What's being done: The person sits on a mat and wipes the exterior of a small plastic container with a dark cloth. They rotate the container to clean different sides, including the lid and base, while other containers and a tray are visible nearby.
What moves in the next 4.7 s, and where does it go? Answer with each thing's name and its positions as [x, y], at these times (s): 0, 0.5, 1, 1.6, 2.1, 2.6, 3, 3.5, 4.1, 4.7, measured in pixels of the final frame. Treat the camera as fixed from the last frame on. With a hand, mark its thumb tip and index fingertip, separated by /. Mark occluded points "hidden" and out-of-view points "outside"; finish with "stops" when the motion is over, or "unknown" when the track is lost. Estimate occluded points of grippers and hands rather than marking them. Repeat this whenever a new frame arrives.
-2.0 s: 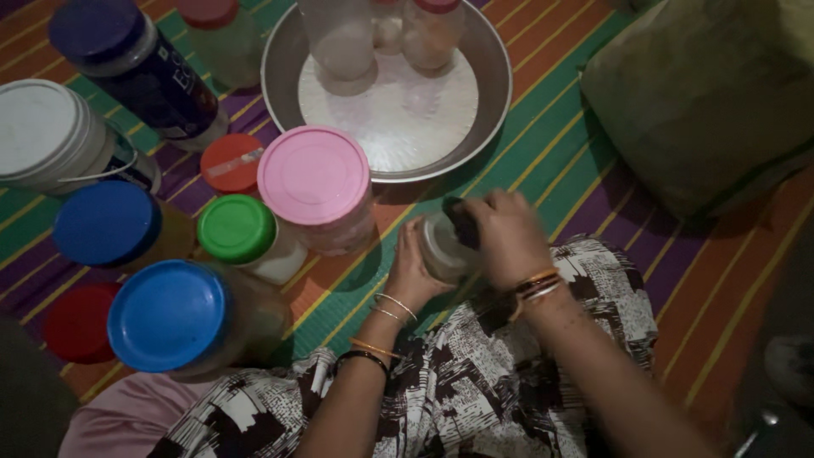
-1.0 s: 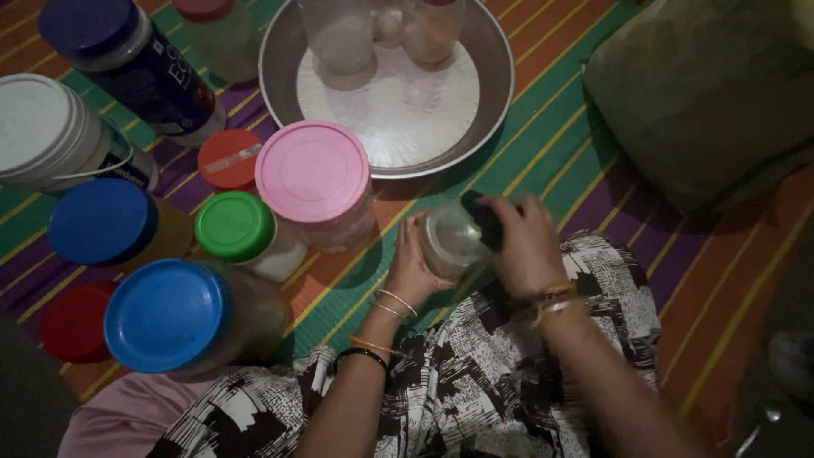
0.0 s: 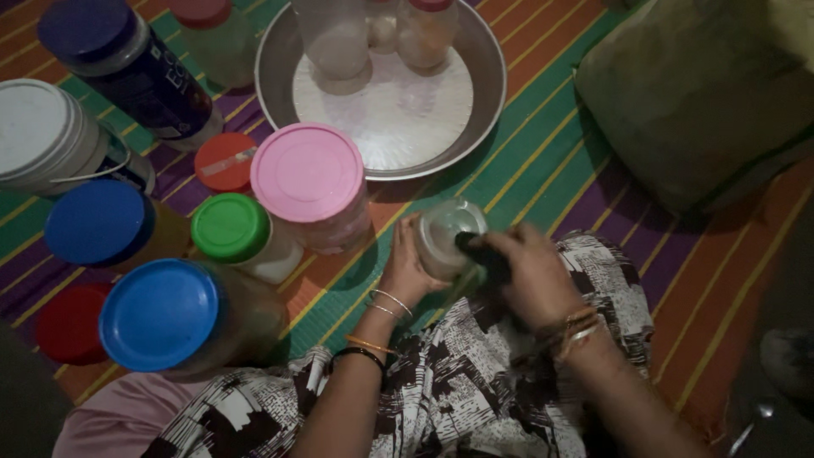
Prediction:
dark cloth: [486, 258] [465, 224] [456, 243] [466, 252] [437, 234] [455, 216] [486, 241] [431, 235] [466, 206] [422, 201]
right hand: [496, 279]/[470, 248] [468, 201]/[473, 166] [466, 273]/[450, 219] [478, 285]/[452, 240] [447, 268]/[425, 220] [472, 254]/[446, 203] [505, 267]/[466, 232] [458, 265]/[419, 242] [449, 209]/[477, 195] [437, 224]/[408, 185]

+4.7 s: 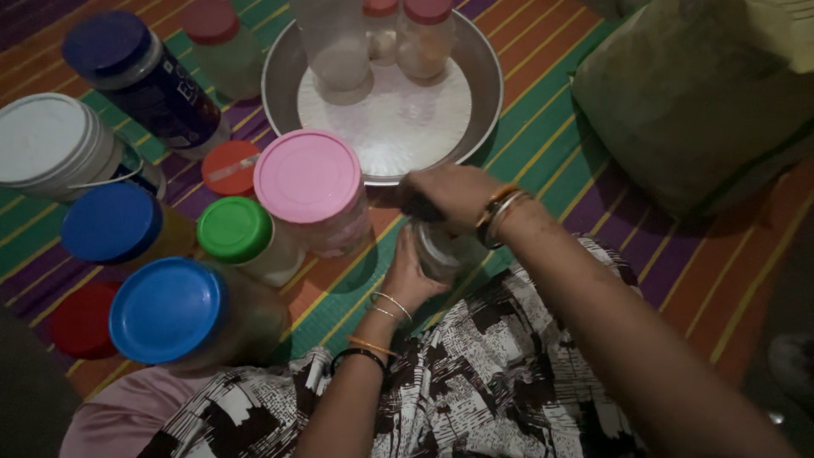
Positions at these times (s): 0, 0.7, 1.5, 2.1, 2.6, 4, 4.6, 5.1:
dark cloth: [420, 204] [460, 220] [464, 232] [460, 244] [463, 228] [460, 249] [466, 226] [464, 250]
left hand: [452, 287]/[413, 216] [454, 281]/[414, 221] [456, 277]/[453, 189] [445, 268]/[405, 209] [443, 289]/[450, 181] [441, 270]/[421, 199] [444, 283]/[398, 212] [452, 289]/[395, 226]
right hand: [435, 226]/[407, 188] [452, 237]/[473, 196] [474, 260]/[445, 218] [452, 259]/[474, 217] [478, 251]/[448, 207] [460, 267]/[465, 229] [468, 242]/[459, 207] [462, 268]/[462, 227]

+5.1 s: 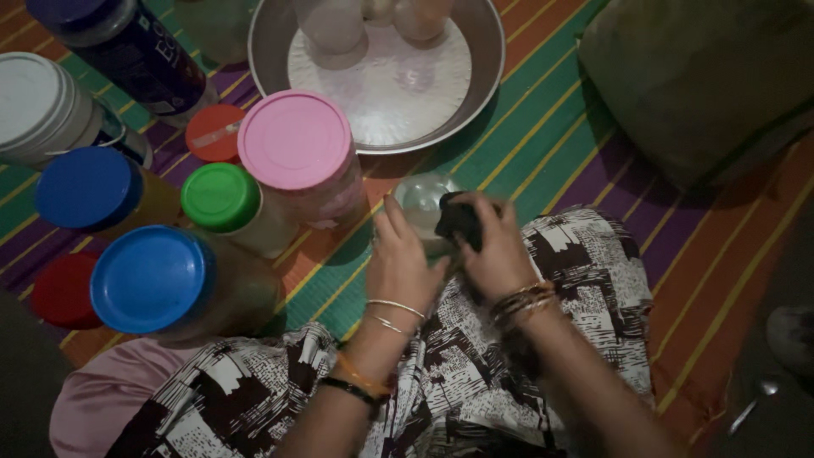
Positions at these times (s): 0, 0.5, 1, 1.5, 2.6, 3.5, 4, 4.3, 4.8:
dark cloth: [459, 221] [464, 210] [466, 207] [467, 216] [449, 234] [437, 195] [450, 192] [457, 230] [435, 199]
left hand: [447, 261]/[388, 195] [431, 249]/[422, 162] [426, 258]/[410, 160] [437, 249]/[416, 166] [439, 241]/[386, 161] [449, 247]/[411, 172] [451, 251]/[417, 175] [444, 245]/[417, 172] [455, 251]/[407, 175]
right hand: [457, 240]/[458, 197] [472, 232]/[458, 190] [483, 233]/[449, 196] [466, 239]/[456, 199] [452, 262]/[444, 216] [449, 230]/[430, 170] [466, 217]/[446, 173] [472, 250]/[431, 215] [447, 231]/[419, 189]

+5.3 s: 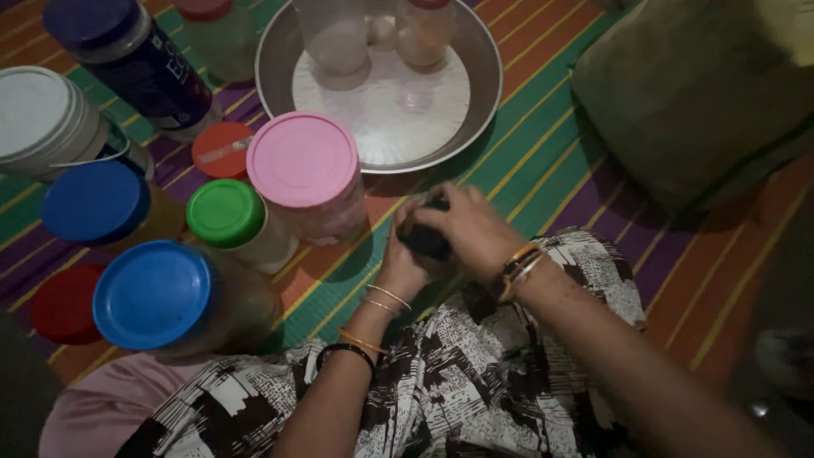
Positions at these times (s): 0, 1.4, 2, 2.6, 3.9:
dark cloth: [427, 233] [430, 247] [446, 205] [480, 224] [426, 237]
right hand: [442, 258]/[406, 225] [456, 267]/[418, 254] [468, 225]/[439, 192] [505, 244]/[461, 224] [444, 257]/[409, 244]

